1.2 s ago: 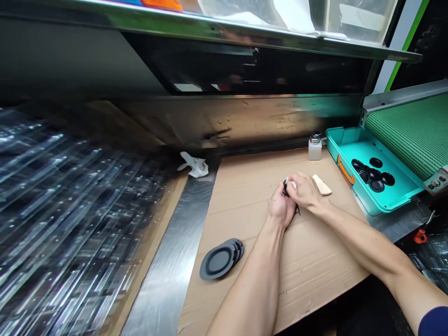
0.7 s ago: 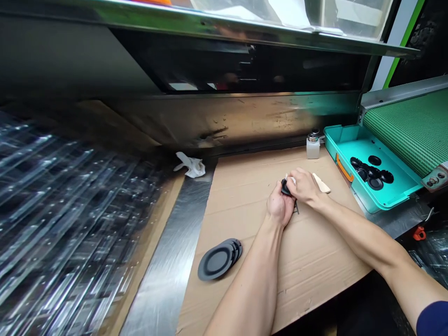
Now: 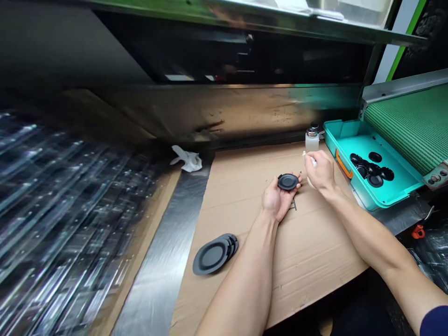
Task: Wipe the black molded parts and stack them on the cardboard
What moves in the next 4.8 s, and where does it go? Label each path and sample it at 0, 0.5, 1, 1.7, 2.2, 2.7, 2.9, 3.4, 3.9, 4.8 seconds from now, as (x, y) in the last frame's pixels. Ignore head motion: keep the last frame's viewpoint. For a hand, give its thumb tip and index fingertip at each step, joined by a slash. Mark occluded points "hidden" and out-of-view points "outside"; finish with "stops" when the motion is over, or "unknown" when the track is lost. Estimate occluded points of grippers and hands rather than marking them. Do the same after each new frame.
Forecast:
black oval molded part: (288, 181) (284, 182) (283, 183) (274, 186) (274, 186) (291, 195) (290, 195) (293, 197) (295, 198) (282, 189)
small white wiping cloth: (309, 158) (310, 166) (291, 196) (319, 201) (317, 201) (296, 183) (297, 184) (299, 182) (296, 184) (307, 177)
beige half-round sponge: (318, 180) (318, 180) (318, 180) (304, 188) (298, 192) stops
left hand: (275, 177)/(291, 173) (271, 177)/(289, 174) (272, 177)/(285, 172) (260, 182)/(283, 178) (256, 178)/(282, 176) (278, 173)/(302, 188) (278, 172)/(300, 191) (287, 174)/(302, 198) (289, 176)/(303, 199) (267, 175)/(292, 182)
right hand: (305, 160)/(302, 161) (306, 164)/(304, 166) (286, 195)/(283, 198) (305, 186)/(308, 185) (312, 194)/(315, 189) (293, 185)/(290, 185) (294, 187)/(293, 189) (299, 186)/(300, 192) (300, 187)/(300, 192) (303, 177)/(303, 177)

